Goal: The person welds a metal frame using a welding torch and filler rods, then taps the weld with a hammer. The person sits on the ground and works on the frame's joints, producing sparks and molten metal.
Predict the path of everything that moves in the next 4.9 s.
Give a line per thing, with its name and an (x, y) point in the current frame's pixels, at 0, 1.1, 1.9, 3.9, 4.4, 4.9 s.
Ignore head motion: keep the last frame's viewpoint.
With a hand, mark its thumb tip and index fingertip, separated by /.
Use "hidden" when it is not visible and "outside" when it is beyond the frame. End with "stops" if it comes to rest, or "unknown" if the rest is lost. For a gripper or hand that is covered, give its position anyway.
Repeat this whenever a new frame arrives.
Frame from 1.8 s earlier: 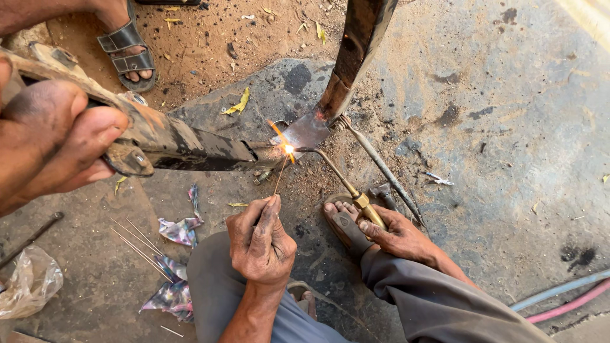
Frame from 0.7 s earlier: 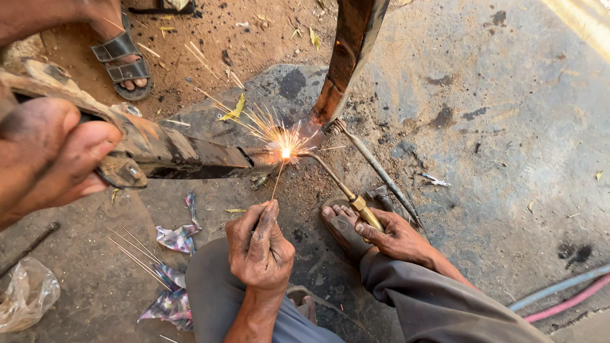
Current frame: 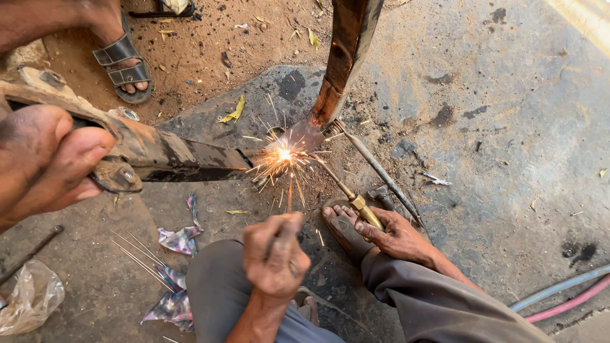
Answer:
brass gas welding torch: (358, 203) (487, 214) (536, 289) (408, 120) (405, 118) (403, 116)
thin filler rod: (290, 197) hidden (277, 305) hidden hidden hidden
rusty metal frame: (242, 161) (242, 161) (262, 183) (252, 137) (252, 140) (253, 144)
left hand: (294, 231)/(295, 216) (354, 65)/(171, 5) (208, 30)/outside (142, 50)/(163, 64) unknown
right hand: (357, 226)/(355, 224) (460, 225)/(467, 213) (501, 306)/(501, 299) (414, 169)/(439, 161) (411, 164)/(450, 172) (411, 163)/(454, 172)

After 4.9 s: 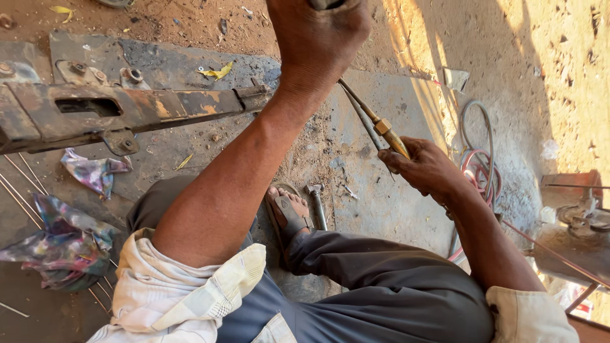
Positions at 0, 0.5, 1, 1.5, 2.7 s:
rusty metal frame: (237, 100) (232, 106) (223, 111) (213, 118) (219, 119)
left hand: outside/(350, 14) outside outside outside (367, 11)/(351, 45)

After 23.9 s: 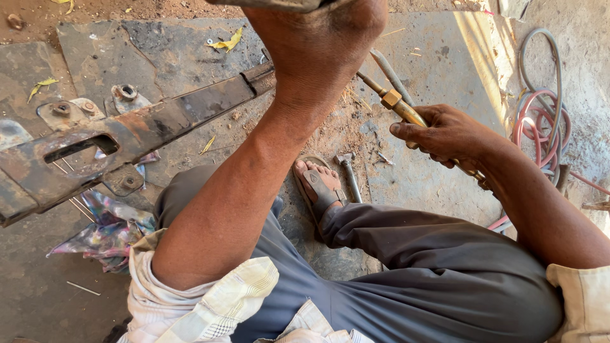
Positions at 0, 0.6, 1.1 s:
left hand: outside outside/(355, 9) outside/(360, 22)

